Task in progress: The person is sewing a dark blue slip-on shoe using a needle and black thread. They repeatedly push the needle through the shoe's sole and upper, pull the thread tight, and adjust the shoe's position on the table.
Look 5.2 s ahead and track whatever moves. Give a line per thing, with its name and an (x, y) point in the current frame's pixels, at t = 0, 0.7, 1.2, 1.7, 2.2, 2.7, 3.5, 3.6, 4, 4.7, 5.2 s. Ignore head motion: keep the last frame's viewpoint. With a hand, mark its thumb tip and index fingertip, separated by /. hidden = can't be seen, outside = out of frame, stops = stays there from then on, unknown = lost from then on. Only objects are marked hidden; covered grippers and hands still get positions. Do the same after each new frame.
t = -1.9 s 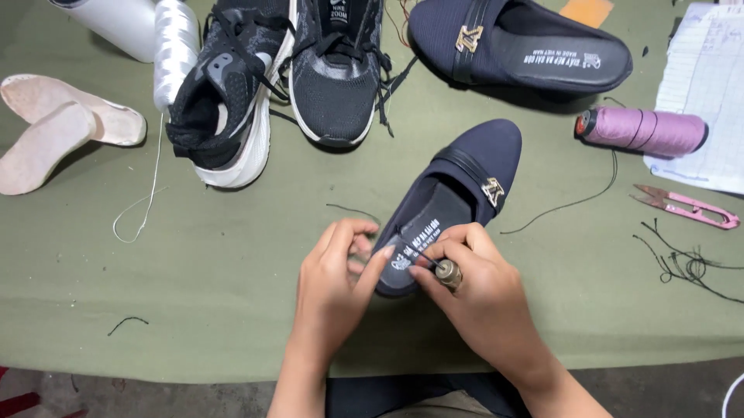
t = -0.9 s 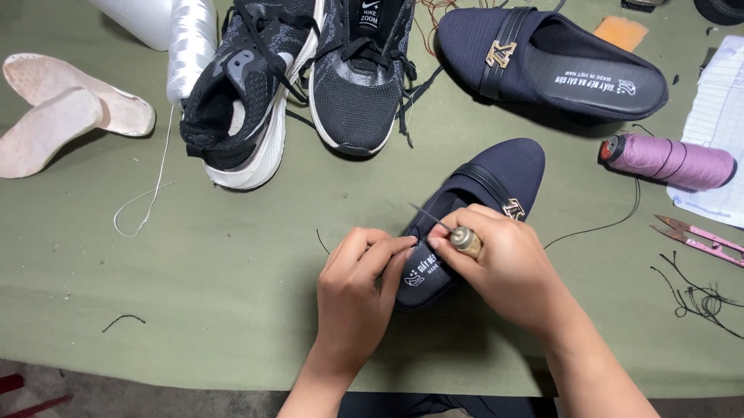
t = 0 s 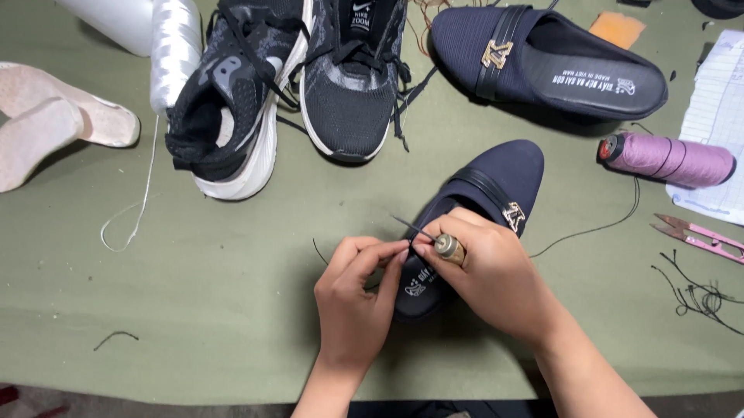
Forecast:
dark blue slip-on shoe with gold buckle: (472, 207) (472, 207) (472, 207) (472, 207) (472, 207) (466, 231) (462, 209) (461, 208) (459, 204) stops
wooden-handled sewing awl: (442, 245) (446, 238) (440, 234) (486, 239) (560, 250) (567, 273) stops
black sewing thread: (410, 244) (410, 243) (411, 240) (399, 255) (401, 261) (369, 292) (367, 279) (362, 278) (416, 288) (408, 332) (335, 269)
left hand: (400, 251)/(407, 244) (404, 251)/(408, 244) (403, 252)/(408, 247) (392, 263)/(391, 270) (388, 267)/(388, 273) (340, 297)/(346, 285) (423, 290)/(414, 304) (418, 288)/(409, 305) (405, 292)/(401, 300) (383, 354)/(375, 362) (412, 299)/(411, 275)
right hand: (420, 245)/(421, 249) (422, 244)/(422, 248) (420, 239)/(422, 244) (451, 247)/(453, 218) (536, 263)/(557, 235) (415, 319)/(399, 310) (449, 286)/(449, 291) (454, 283)/(453, 289) (446, 292)/(446, 285) (424, 293)/(440, 298) (425, 302)/(441, 300)

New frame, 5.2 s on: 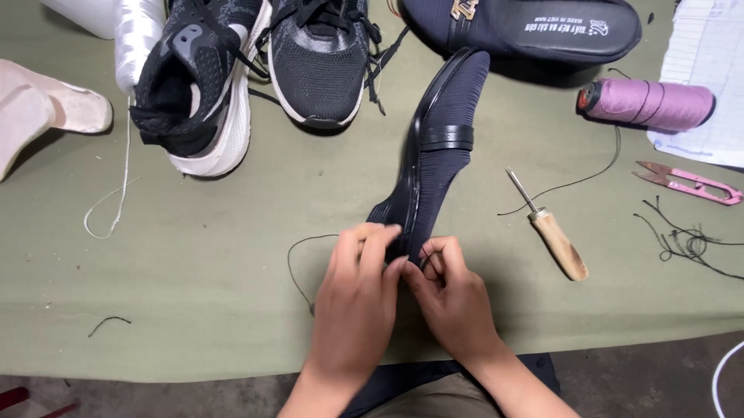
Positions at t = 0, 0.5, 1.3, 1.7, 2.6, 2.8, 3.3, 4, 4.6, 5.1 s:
dark blue slip-on shoe with gold buckle: (432, 157) (438, 162) (441, 159) (443, 159) (437, 177) (439, 180) (434, 178) (448, 158) stops
black sewing thread: (316, 238) (401, 269) (388, 220) (386, 219) (391, 242) (398, 238) (399, 245) (398, 236) (399, 221) (399, 220)
left hand: (392, 259)/(389, 235) (395, 269)/(385, 272) (383, 222)/(403, 251) (378, 216)/(400, 250) (365, 215)/(386, 250) (367, 215)/(387, 249) (380, 241)/(406, 266) (391, 233)/(420, 261) (386, 220)/(419, 246) (385, 216)/(417, 243)
right hand: (410, 266)/(426, 264) (447, 259)/(435, 275) (436, 236)/(435, 249) (412, 248)/(437, 252) (415, 249)/(437, 253) (419, 245)/(438, 249) (459, 260)/(455, 281) (490, 219)/(485, 247) (484, 219)/(488, 245) (482, 217)/(489, 241)

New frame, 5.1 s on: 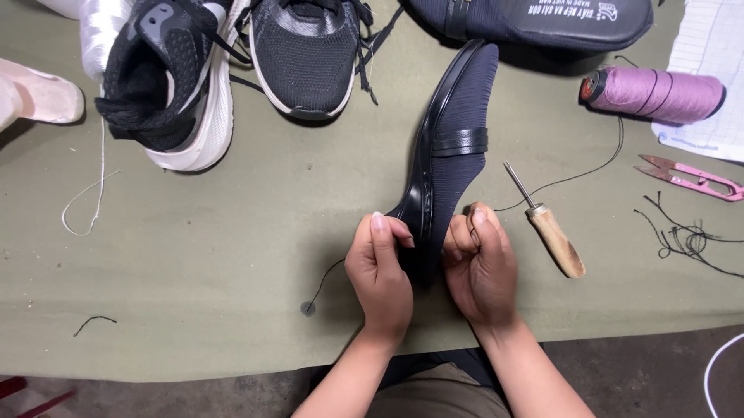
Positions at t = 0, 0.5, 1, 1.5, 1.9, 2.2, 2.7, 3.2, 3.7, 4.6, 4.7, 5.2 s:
dark blue slip-on shoe with gold buckle: (446, 161) (439, 166) (437, 156) (395, 165) (390, 149) (397, 153) (411, 159) (412, 180) (435, 162) (407, 182) stops
black sewing thread: (389, 221) (324, 277) (485, 330) (432, 313) (432, 313) (432, 313) (432, 313) (432, 313) (434, 266) (444, 306) (441, 295) (444, 287)
left hand: (375, 217)/(409, 244) (387, 291)/(404, 302) (432, 249)/(383, 196) (364, 209)/(377, 196) (393, 175)/(405, 174) (392, 170)/(394, 178) (383, 164)/(400, 160) (416, 167)/(413, 155) (406, 261)/(411, 236) (440, 359)/(433, 362) (490, 383)/(478, 382) (390, 278)/(383, 287)
right hand: (476, 215)/(483, 241) (477, 224)/(477, 257) (470, 229)/(470, 259) (412, 374)/(409, 372) (471, 235)/(455, 213) (450, 230)/(436, 198) (454, 230)/(436, 214) (481, 217)/(442, 223) (451, 243)/(421, 211) (492, 274)/(465, 257) (472, 292)/(467, 263) (447, 287)/(449, 265)

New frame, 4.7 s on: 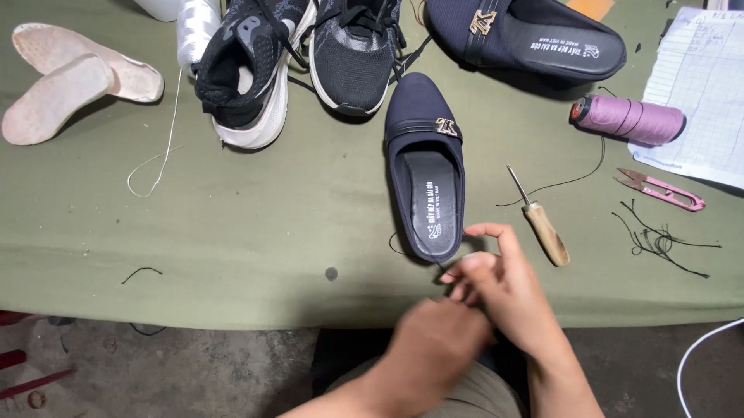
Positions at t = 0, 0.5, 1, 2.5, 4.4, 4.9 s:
dark blue slip-on shoe with gold buckle: (424, 167) (425, 168) (450, 153) (455, 156) (451, 157) (456, 147)
black sewing thread: (443, 272) (447, 263) (437, 237) (374, 220) (317, 198) (353, 143)
left hand: (482, 331)/(472, 332) (405, 242)/(398, 251) (432, 222)/(419, 233) (354, 223)/(356, 206) (379, 217)/(380, 197) (375, 190)/(374, 145)
right hand: (471, 257)/(468, 237) (452, 249)/(454, 233) (433, 246)/(438, 219) (411, 242)/(431, 249) unknown

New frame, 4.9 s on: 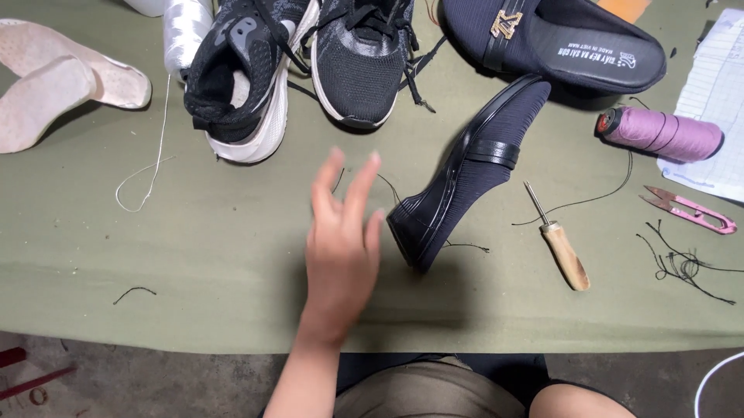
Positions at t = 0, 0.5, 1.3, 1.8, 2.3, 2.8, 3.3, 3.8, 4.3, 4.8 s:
dark blue slip-on shoe with gold buckle: (467, 172) (467, 172) (457, 152) (462, 161) (463, 168) (463, 181) (457, 175) stops
wooden-handled sewing awl: (558, 240) (558, 240) (558, 240) (558, 240) (558, 240) (554, 238) (471, 279) (450, 268) (442, 271) (434, 277)
left hand: (377, 215)/(377, 169) (423, 247)/(400, 204) (380, 208)/(390, 187) (374, 210)/(391, 201) (388, 224)/(394, 201) (397, 238)/(396, 233) (381, 221)/(382, 222) stops

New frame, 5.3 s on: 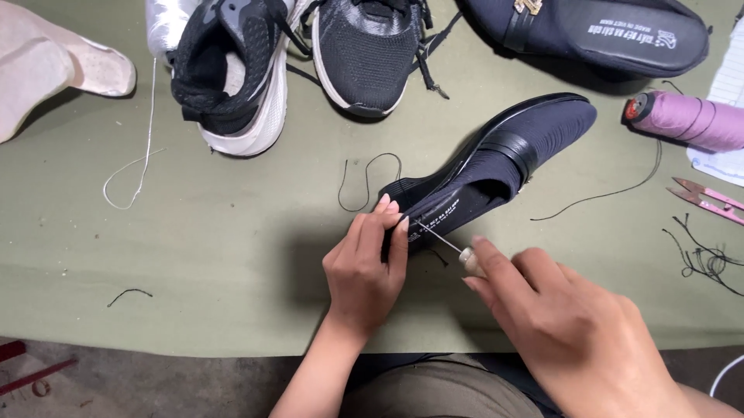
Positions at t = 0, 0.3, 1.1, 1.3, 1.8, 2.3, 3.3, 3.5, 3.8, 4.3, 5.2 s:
dark blue slip-on shoe with gold buckle: (484, 168) (486, 167) (485, 166) (487, 173) (492, 185) stops
wooden-handled sewing awl: (471, 261) (480, 257) (466, 251) (468, 266) (453, 277) (446, 272) (461, 279) (462, 279) (464, 278) (467, 274) (460, 278)
left hand: (398, 219)/(399, 223) (400, 217)/(400, 220) (396, 213)/(396, 215) (403, 225)/(401, 225) (406, 247)/(412, 242) (393, 230)/(403, 225) (394, 226)/(401, 221) (394, 226)/(402, 221) (394, 226)/(402, 221) (397, 227)/(403, 223) (411, 247)/(405, 232)
right hand: (479, 300)/(482, 249) (522, 311)/(464, 252) (509, 273)/(462, 246) (509, 303)/(458, 257) (456, 301)/(446, 261) (454, 290)/(444, 254) (496, 313)/(446, 255) (499, 313)/(447, 254) (501, 312)/(450, 254) (499, 307)/(449, 253) (455, 300)/(445, 260)

